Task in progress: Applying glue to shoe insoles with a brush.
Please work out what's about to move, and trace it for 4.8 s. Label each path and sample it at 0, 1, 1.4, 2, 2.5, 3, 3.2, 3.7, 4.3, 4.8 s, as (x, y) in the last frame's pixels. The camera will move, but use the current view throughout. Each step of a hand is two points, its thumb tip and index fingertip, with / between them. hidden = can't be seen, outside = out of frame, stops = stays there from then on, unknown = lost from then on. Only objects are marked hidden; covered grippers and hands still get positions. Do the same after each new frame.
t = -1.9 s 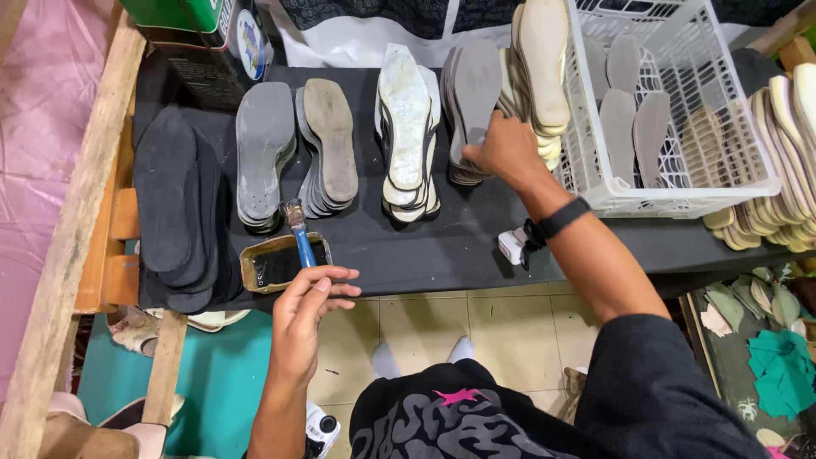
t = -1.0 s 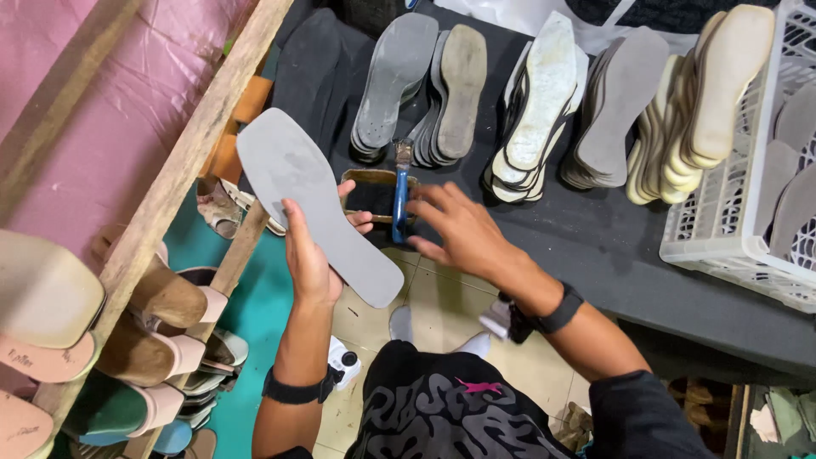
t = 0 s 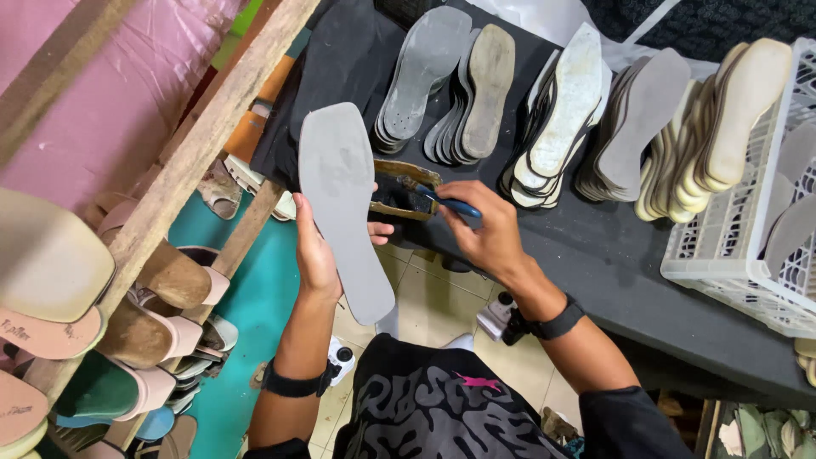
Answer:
gray foam insole: (344, 214) (357, 209) (363, 207) (395, 205) (526, 231) (635, 275) (651, 289) (666, 314) (636, 306) (663, 311)
blue-handled glue brush: (440, 199) (449, 205) (458, 204) (512, 197) (715, 237) (801, 303) (771, 336) outside (761, 371) (786, 399)
left hand: (291, 196)/(357, 175) (308, 192)/(370, 173) (313, 189)/(380, 174) (350, 178)/(411, 169) (506, 192)/(545, 212) (634, 242)/(637, 257) (652, 259)/(657, 274) (662, 286)/(672, 290) (631, 281)/(633, 279) (660, 280)/(670, 281)
right hand: (442, 207)/(443, 192) (452, 212)/(450, 202) (453, 208)/(459, 196) (518, 202)/(526, 191) (699, 247)/(723, 241) (773, 327)/(797, 311) (751, 354)/(773, 344) outside (744, 385)/(764, 375) (761, 402)/(791, 401)

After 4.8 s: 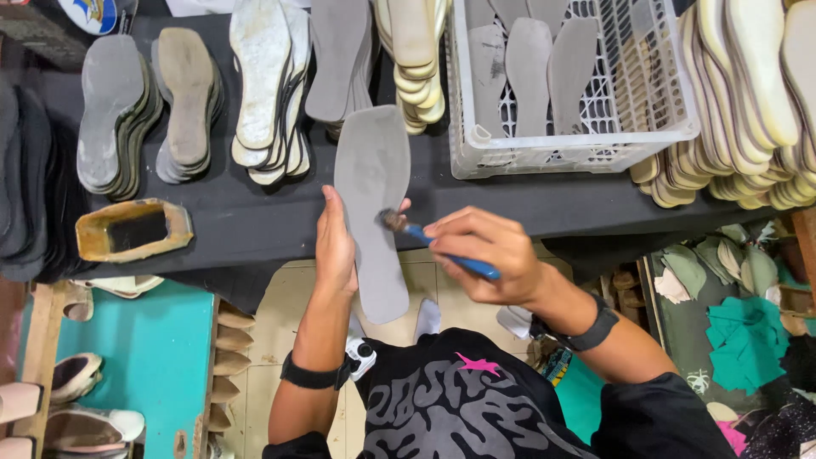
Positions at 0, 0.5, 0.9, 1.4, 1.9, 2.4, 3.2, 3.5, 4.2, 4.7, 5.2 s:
gray foam insole: (372, 212) (373, 199) (351, 174) (352, 173) (329, 166) (318, 165) (291, 171) (280, 177) (368, 211) (372, 215) (376, 218)
blue-handled glue brush: (437, 245) (426, 268) (450, 312) (458, 240) (435, 295) (441, 273) (426, 270) (444, 268) (435, 163) (408, 194) (391, 199)
left hand: (322, 189)/(377, 177) (321, 173)/(382, 164) (292, 159)/(356, 137) (290, 162)/(361, 147) (273, 166)/(337, 144) (269, 174)/(324, 143) (250, 206)/(284, 152) (232, 219)/(259, 161) (323, 213)/(385, 198) (324, 214)/(386, 206) (333, 212)/(379, 198)
right hand: (440, 257)/(437, 245) (432, 285)/(426, 275) (456, 328)/(450, 320) (454, 250)/(459, 241) (436, 303)/(434, 298) (438, 278)/(438, 275) (424, 275)/(422, 268) (448, 276)/(446, 267) (432, 160)/(436, 154) (412, 196)/(413, 188) (386, 203)/(389, 192)

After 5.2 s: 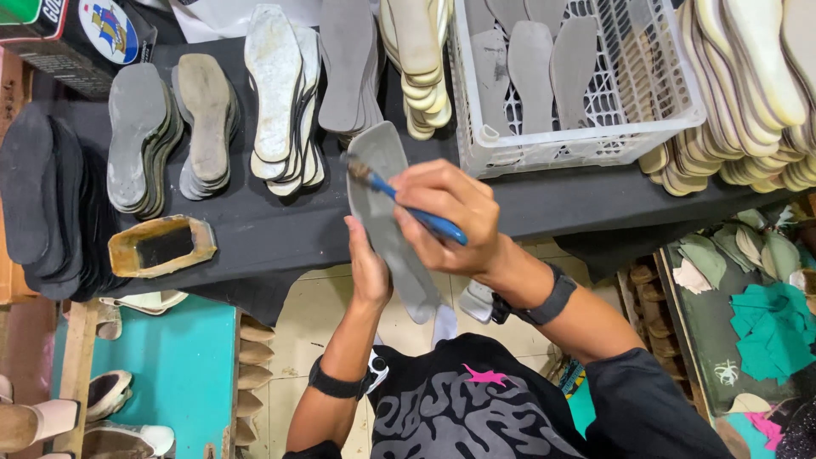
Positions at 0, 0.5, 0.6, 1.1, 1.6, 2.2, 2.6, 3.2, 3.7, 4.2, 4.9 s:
gray foam insole: (388, 223) (399, 221) (398, 220) (394, 215) (390, 215) (387, 217) (393, 218) (365, 197) (369, 196) (364, 193) (346, 197)
blue-handled glue brush: (404, 200) (438, 166) (419, 188) (445, 163) (415, 234) (407, 212) (435, 197) (388, 252) (383, 242) (406, 264) (371, 272)
left hand: (346, 220)/(390, 204) (362, 212)/(414, 208) (357, 204)/(410, 200) (349, 205)/(408, 200) (336, 201)/(394, 192) (315, 207)/(402, 202) (313, 207)/(399, 199) (287, 169)/(380, 174) (333, 154)/(387, 156) (322, 155)/(384, 149) (304, 157)/(374, 155)
right hand: (399, 205)/(402, 193) (435, 166)/(439, 157) (419, 197)/(420, 187) (443, 169)/(445, 158) (422, 252)/(413, 240) (404, 237)/(403, 216) (429, 206)/(431, 193) (393, 260)/(386, 257) (391, 253)/(377, 247) (406, 274)/(401, 266) (375, 281)/(371, 272)

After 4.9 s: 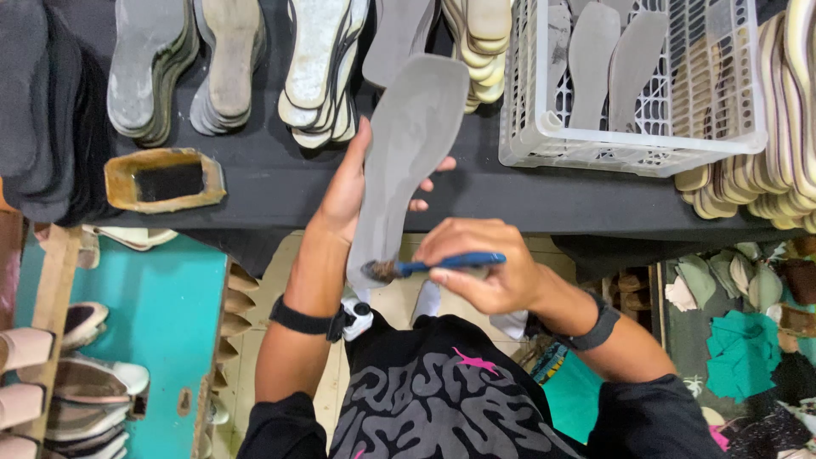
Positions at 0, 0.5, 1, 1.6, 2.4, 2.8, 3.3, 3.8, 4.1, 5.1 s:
gray foam insole: (398, 172) (345, 180) (307, 194) (295, 201) (309, 198) (307, 206) (318, 192) (376, 192) (420, 197) (455, 248)
blue-handled glue brush: (431, 265) (356, 200) (334, 206) (272, 274) (277, 244) (366, 161) (309, 257) (428, 186) (466, 221) (565, 216)
left hand: (362, 119)/(434, 130) (308, 130)/(382, 146) (266, 144)/(350, 173) (255, 149)/(334, 172) (275, 154)/(333, 165) (276, 161)/(339, 173) (278, 145)/(343, 154) (354, 143)/(407, 156) (393, 149)/(440, 164) (431, 208)/(467, 215)
right hand: (433, 274)/(431, 265) (360, 218)/(353, 204) (334, 212)/(332, 200) (282, 287)/(263, 270) (285, 273)/(266, 245) (360, 172)/(358, 158) (304, 272)/(301, 264) (433, 201)/(425, 187) (467, 234)/(463, 224) (556, 225)/(562, 217)

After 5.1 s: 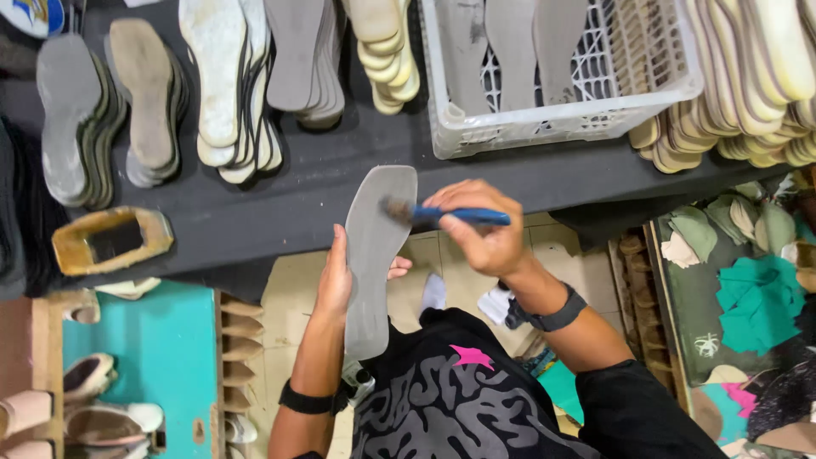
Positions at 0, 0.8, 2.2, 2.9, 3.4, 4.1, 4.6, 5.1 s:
gray foam insole: (372, 259) (289, 235) (194, 224) (189, 238) (10, 304) (14, 331) (96, 298) (301, 236)
blue-handled glue brush: (445, 214) (327, 295) (200, 347) (220, 225) (162, 242) (144, 240) (135, 234) (127, 228)
left hand: (334, 226)/(384, 223) (227, 218)/(299, 208) (126, 203)/(209, 191) (129, 212)/(208, 205) outside/(21, 270) outside/(16, 299) (15, 301)/(100, 262) (248, 189)/(326, 203)
right hand: (440, 224)/(440, 216) (310, 309)/(304, 303) (180, 361)/(164, 359) (198, 237)/(162, 243) (122, 258)/(118, 248) (153, 275)/(98, 266) (164, 293)/(117, 278) (372, 233)/(376, 203)

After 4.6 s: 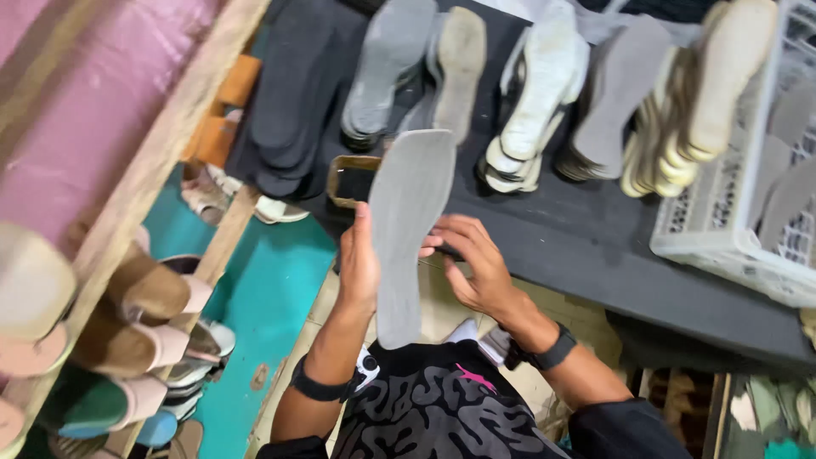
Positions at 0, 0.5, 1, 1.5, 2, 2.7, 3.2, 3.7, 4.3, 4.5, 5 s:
gray foam insole: (405, 236) (634, 282) (797, 295) outside outside outside (769, 157) (808, 142) (798, 142) (792, 140) (803, 150)
left hand: (353, 206)/(409, 203) (629, 226)/(653, 262) (799, 247)/(809, 279) outside (767, 205)/(772, 199) (698, 174)/(700, 171) (702, 175)/(703, 173) (703, 182)/(702, 182) (701, 193)/(703, 193) (701, 192)/(703, 193) (703, 201)/(706, 201)
right hand: (448, 258)/(436, 230) (676, 305)/(690, 282) (814, 340)/(812, 321) (802, 325)/(793, 309) outside outside (768, 194)/(762, 196) (791, 175)/outside (793, 188)/(793, 183) (783, 190)/(782, 184) (809, 182)/(814, 179)

